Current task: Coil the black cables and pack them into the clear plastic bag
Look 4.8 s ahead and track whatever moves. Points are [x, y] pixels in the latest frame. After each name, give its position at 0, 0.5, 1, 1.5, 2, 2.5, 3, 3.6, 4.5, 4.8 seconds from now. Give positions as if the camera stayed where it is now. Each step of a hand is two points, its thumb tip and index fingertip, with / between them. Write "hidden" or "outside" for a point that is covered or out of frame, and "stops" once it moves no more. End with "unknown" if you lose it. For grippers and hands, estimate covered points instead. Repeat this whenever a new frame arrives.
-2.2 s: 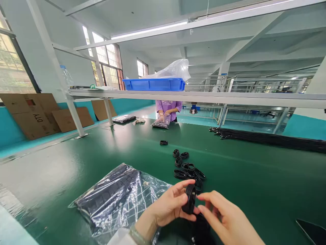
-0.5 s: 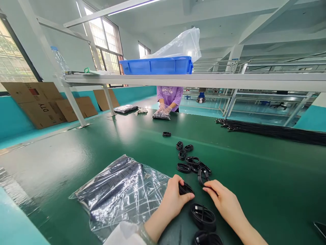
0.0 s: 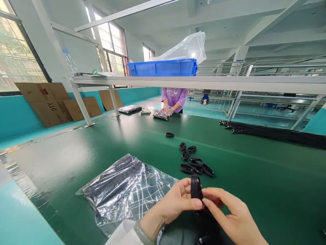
coiled black cable: [196, 191] [200, 199] [197, 203] [198, 207] [197, 201] [196, 197] [201, 204] [199, 213] [201, 194] [190, 186]
left hand: [204, 207]/[201, 188] [207, 221]/[206, 190] [199, 214]/[206, 189] [198, 220]/[207, 196] [192, 203]/[205, 188] [193, 198]/[203, 183] [203, 219]/[206, 188] [196, 225]/[209, 198] [209, 204]/[199, 172] [197, 190]/[186, 179]
right hand: [206, 202]/[202, 193] [203, 206]/[205, 213] [205, 207]/[209, 216] [205, 206]/[204, 211] [201, 206]/[195, 207] [209, 210]/[207, 212] [204, 207]/[201, 207] [203, 206]/[199, 218] [209, 190]/[201, 177] [215, 180]/[210, 180]

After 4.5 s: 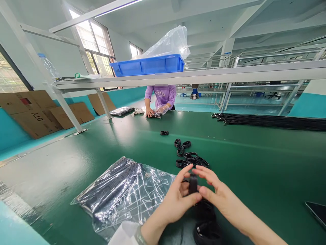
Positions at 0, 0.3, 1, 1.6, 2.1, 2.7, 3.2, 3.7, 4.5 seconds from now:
coiled black cable: [193, 187] [184, 181] hidden hidden hidden [192, 186] stops
coiled black cable: [182, 163] [182, 163] [184, 179] [185, 194] [182, 194] [184, 179] [188, 179] [192, 185] [192, 185]
stack of coiled black cables: [207, 233] [207, 233] [207, 233] [207, 233] [207, 233] [207, 233] [207, 236] [208, 229] [208, 218]
stack of coiled black cables: [203, 210] [203, 210] [203, 210] [203, 210] [203, 210] [203, 210] [203, 210] [203, 210] [207, 226]
left hand: [201, 196]/[191, 167] [191, 184]/[181, 175] [167, 164]/[181, 175] [186, 200]/[192, 176] [176, 199]/[187, 176] [191, 185]/[180, 171] [192, 196]/[189, 175] [186, 223]/[184, 185] [186, 224]/[186, 197]
right hand: [200, 183]/[193, 172] [207, 172]/[204, 173] [198, 177]/[188, 176] [188, 193]/[192, 204] [188, 191]/[187, 196] [206, 172]/[206, 175] outside/[211, 219] unknown

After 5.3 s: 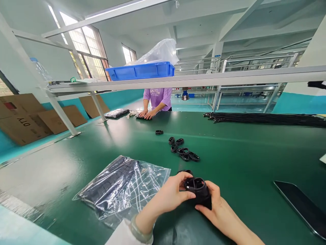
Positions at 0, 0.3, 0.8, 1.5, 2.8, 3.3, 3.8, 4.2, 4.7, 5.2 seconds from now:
clear plastic bag of cables: [122, 191] [122, 191] [122, 191] [126, 201] hidden hidden [129, 226] [135, 221] stops
stack of coiled black cables: [199, 193] [199, 192] [198, 195] [188, 201] hidden hidden [132, 240] outside outside hidden
stack of coiled black cables: [203, 203] [203, 203] [200, 204] [187, 199] hidden hidden hidden hidden hidden hidden
left hand: [196, 199]/[195, 181] [198, 199]/[199, 178] [182, 205]/[180, 181] [148, 206]/[150, 215] unknown
right hand: [201, 204]/[203, 184] [200, 202]/[207, 174] [200, 202]/[194, 186] [182, 203]/[199, 179] unknown

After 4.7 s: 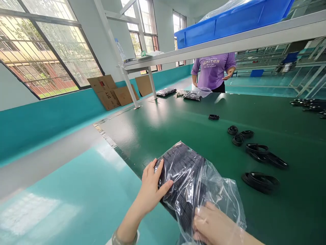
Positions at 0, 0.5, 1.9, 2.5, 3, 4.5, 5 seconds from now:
clear plastic bag of cables: [196, 191] [195, 190] [196, 187] [201, 181] [195, 178] [199, 187] [190, 176]
left hand: [169, 179]/[162, 162] [168, 181]/[161, 163] [183, 156]/[172, 148] [218, 165]/[217, 166] [212, 154]/[204, 156] [169, 178]/[162, 162] [210, 195]/[222, 180]
right hand: [199, 230]/[201, 234] [208, 199]/[204, 192] unknown

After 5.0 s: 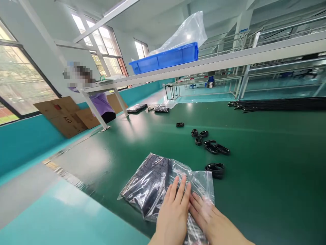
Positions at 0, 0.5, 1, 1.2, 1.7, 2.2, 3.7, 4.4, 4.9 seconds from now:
clear plastic bag of cables: [166, 191] [154, 176] stops
coiled black cable: [223, 150] [223, 150] [233, 163] [232, 173] [231, 182] [234, 187] [233, 196] [231, 197] [240, 207]
left hand: [180, 203]/[188, 185] [163, 178]/[172, 167] [228, 170]/[218, 161] [238, 169]/[232, 163] [243, 181]/[233, 167] [254, 207]/[242, 182] [240, 208]/[244, 184] [237, 207]/[246, 180] [245, 214]/[255, 190]
right hand: [193, 244]/[186, 205] [229, 158]/[226, 159] [247, 162]/[232, 170] [246, 174]/[230, 178] [246, 182]/[238, 180] [246, 189]/[250, 201] [242, 187]/[231, 189] [242, 191]/[236, 192] [241, 195]/[246, 207]

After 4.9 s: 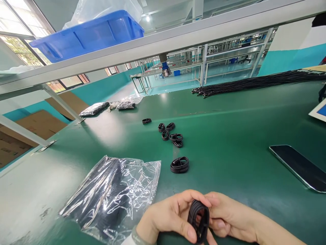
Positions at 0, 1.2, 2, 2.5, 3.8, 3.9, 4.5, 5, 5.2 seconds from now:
coiled black cable: [180, 167] [180, 167] [183, 190] [183, 194] outside hidden hidden hidden hidden
coiled black cable: [180, 163] [180, 163] [183, 186] [183, 190] [188, 243] hidden hidden hidden hidden
coiled black cable: [198, 221] [189, 191] [178, 186] [177, 192] [194, 227] stops
coiled black cable: [176, 137] [176, 137] [176, 137] [180, 143] [177, 186] [180, 189] [180, 190] [179, 196] [184, 186]
coiled black cable: [178, 143] [178, 143] [178, 143] [177, 147] [180, 202] [180, 202] hidden hidden hidden
left hand: outside/[207, 203] [195, 202]/[190, 176] [188, 209]/[183, 181] [182, 211]/[180, 182] [170, 214]/[173, 175] [173, 223]/[176, 180] [173, 221]/[177, 182] [168, 235]/[173, 182] [185, 210]/[167, 161]
right hand: [197, 210]/[204, 217] [193, 173]/[191, 160] [178, 152]/[176, 138] [173, 147]/[178, 139] [194, 208]/[187, 201] [180, 204]/[177, 197] [179, 204]/[186, 222] [176, 189]/[182, 193] [182, 173]/[186, 177]

